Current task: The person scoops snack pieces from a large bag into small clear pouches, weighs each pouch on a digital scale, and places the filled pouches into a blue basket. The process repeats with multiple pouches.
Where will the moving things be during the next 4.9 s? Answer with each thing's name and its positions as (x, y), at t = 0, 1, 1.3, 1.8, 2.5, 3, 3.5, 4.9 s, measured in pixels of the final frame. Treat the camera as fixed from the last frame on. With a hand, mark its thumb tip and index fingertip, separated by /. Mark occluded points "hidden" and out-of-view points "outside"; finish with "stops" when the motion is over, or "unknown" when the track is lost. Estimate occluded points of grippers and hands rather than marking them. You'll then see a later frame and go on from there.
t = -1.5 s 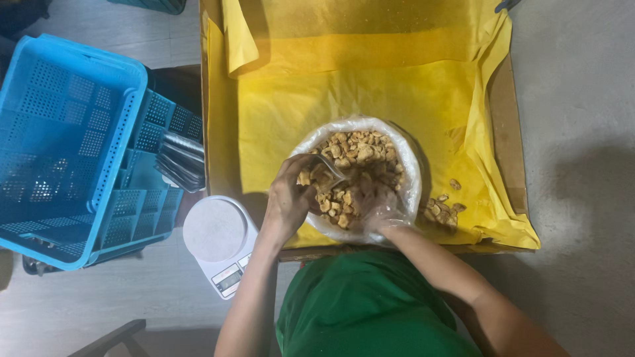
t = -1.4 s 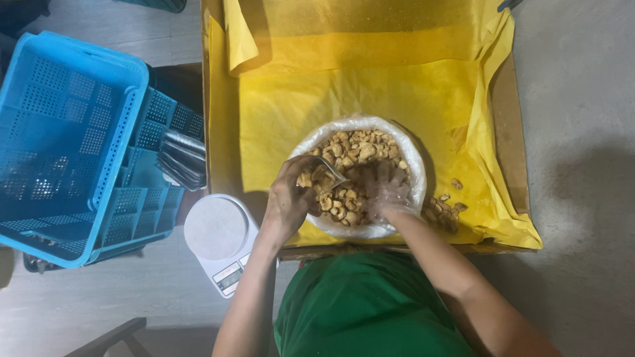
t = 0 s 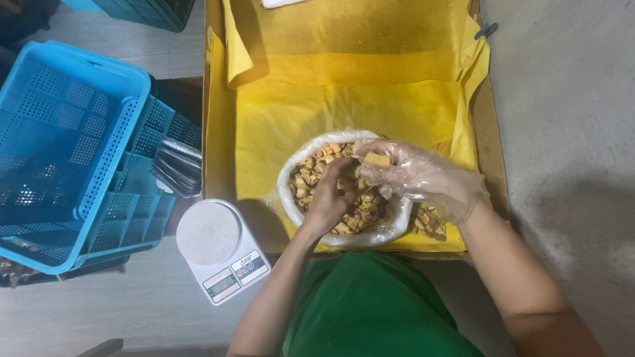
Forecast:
clear pouch with silver back: (355, 184) (323, 189) (310, 197) (317, 190) (358, 184) (272, 217) (184, 248) (191, 231)
left hand: (357, 194)/(353, 160) (306, 207)/(311, 177) (296, 215)/(301, 182) (307, 216)/(318, 181) (348, 195)/(352, 172) (255, 243)/(255, 210) (151, 270)/(144, 239) (177, 235)/(155, 229)
right hand: (363, 171)/(349, 156) (376, 178)/(370, 173) (341, 178)/(334, 162) (354, 176)/(350, 165) (403, 178)/(393, 164) (372, 189)/(366, 175) (346, 197)/(338, 182) (364, 185)/(361, 173)

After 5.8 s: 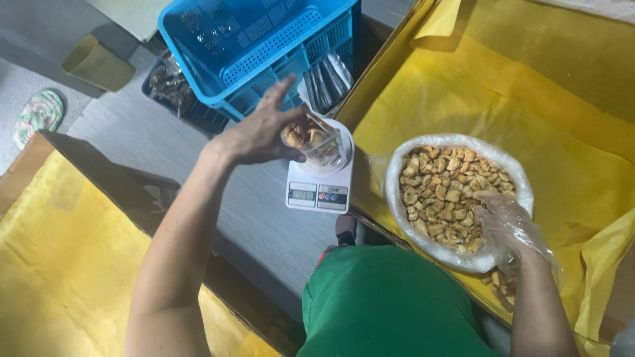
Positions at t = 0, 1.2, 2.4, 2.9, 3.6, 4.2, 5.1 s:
clear pouch with silver back: (316, 142) (418, 217) (353, 179) (289, 11) (333, 87) (301, 75) hidden
clear pouch with silver back: hidden hidden hidden hidden hidden (314, 105) (365, 103)
left hand: (302, 158)/(304, 127) (439, 163)/(437, 147) (327, 130)/(338, 127) (275, 6)/outside (329, 84)/(333, 73) (321, 114)/(311, 104) (382, 120)/(391, 104)
right hand: (477, 208)/(480, 195) (459, 162)/(453, 153) (351, 110)/(345, 111) outside (334, 18)/(337, 13) (360, 51)/(356, 48) (473, 178)/(494, 156)

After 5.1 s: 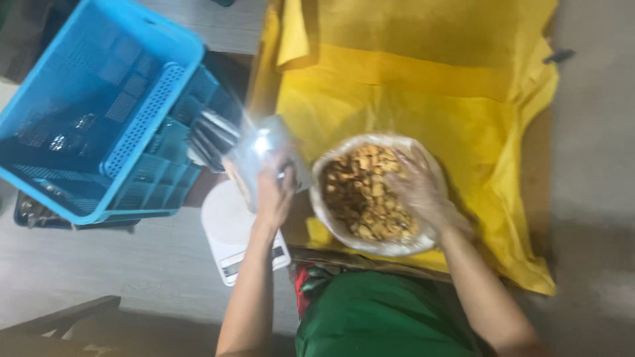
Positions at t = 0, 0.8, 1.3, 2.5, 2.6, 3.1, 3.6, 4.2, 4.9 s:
clear pouch with silver back: (264, 159) (377, 216) (373, 159) (346, 157) (334, 157) (313, 138) (364, 173) (387, 175) (398, 180)
left hand: (287, 166)/(288, 148) (386, 188)/(384, 189) (384, 182)/(389, 181) (378, 187)/(379, 165) (368, 193)/(373, 159) (341, 187)/(313, 148) (305, 181)/(299, 172) (304, 166)/(322, 163) (338, 169)/(333, 154)
right hand: (388, 179)/(396, 151) (383, 161)/(379, 148) (396, 179)/(393, 169) (382, 169)/(382, 171) (380, 158)/(378, 156) (347, 158)/(355, 155) (431, 169)/(407, 171) (454, 192)/(440, 183) (446, 192)/(440, 183)

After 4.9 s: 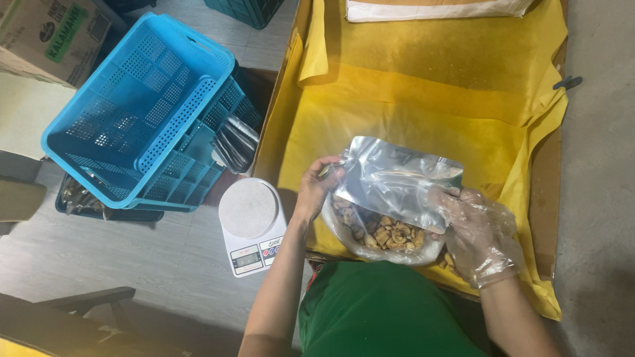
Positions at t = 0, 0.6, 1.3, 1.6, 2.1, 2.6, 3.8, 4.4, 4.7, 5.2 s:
clear pouch with silver back: (399, 184) (412, 197) (380, 149) (318, 161) (304, 166) (306, 168) (408, 202) (319, 180) (322, 184) (332, 187)
left hand: (343, 170)/(340, 157) (345, 172)/(352, 176) (351, 160)/(386, 140) (295, 174)/(318, 138) (282, 179)/(301, 148) (287, 181)/(306, 147) (407, 218)/(404, 180) (309, 199)/(308, 166) (312, 204)/(311, 173) (323, 208)/(322, 172)
right hand: (444, 198)/(440, 190) (463, 205)/(457, 199) (421, 176)/(403, 145) (336, 216)/(334, 175) (337, 210)/(342, 179) (347, 206)/(347, 188) (439, 181)/(428, 180) (357, 236)/(361, 190) (351, 229)/(359, 189) (376, 235)/(364, 212)

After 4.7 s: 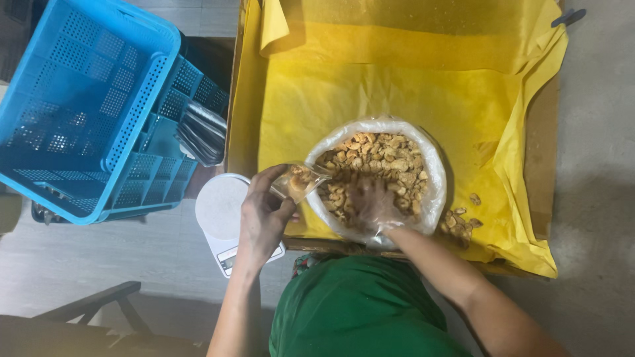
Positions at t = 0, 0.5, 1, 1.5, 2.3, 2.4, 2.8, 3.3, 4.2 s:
clear pouch with silver back: (299, 181) (311, 184) (376, 183) (393, 179) (341, 178) (342, 179) (333, 181) (349, 179) (399, 175)
left hand: (290, 206)/(285, 170) (303, 208)/(297, 168) (370, 201)/(370, 160) (395, 196)/(388, 156) (330, 196)/(336, 160) (333, 193)/(340, 155) (322, 201)/(325, 160) (340, 203)/(345, 160) (392, 192)/(394, 158)
right hand: (341, 213)/(345, 169) (368, 214)/(353, 191) (427, 170)/(425, 150) (414, 159)/(419, 142) (362, 198)/(379, 179) (357, 210)/(370, 183) (356, 219)/(363, 200) (410, 190)/(405, 175) (433, 186)/(426, 158)

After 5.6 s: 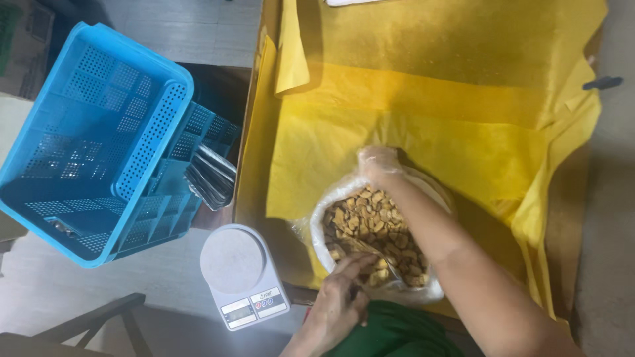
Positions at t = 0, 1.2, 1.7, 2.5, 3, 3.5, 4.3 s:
clear pouch with silver back: (368, 264) (313, 270) (340, 275) (383, 278) (272, 298) (192, 295) (187, 290)
left hand: (362, 292)/(375, 256) (296, 293)/(303, 254) (326, 289)/(334, 256) (359, 291)/(379, 260) (240, 322)/(249, 281) (142, 320)/(144, 292) (181, 315)/(163, 283)
right hand: (362, 171)/(372, 173) (408, 248)/(403, 228) (391, 240)/(385, 221) (442, 313)/(433, 273) (415, 259)/(416, 237) (387, 253)/(385, 233) (393, 251)/(393, 231)

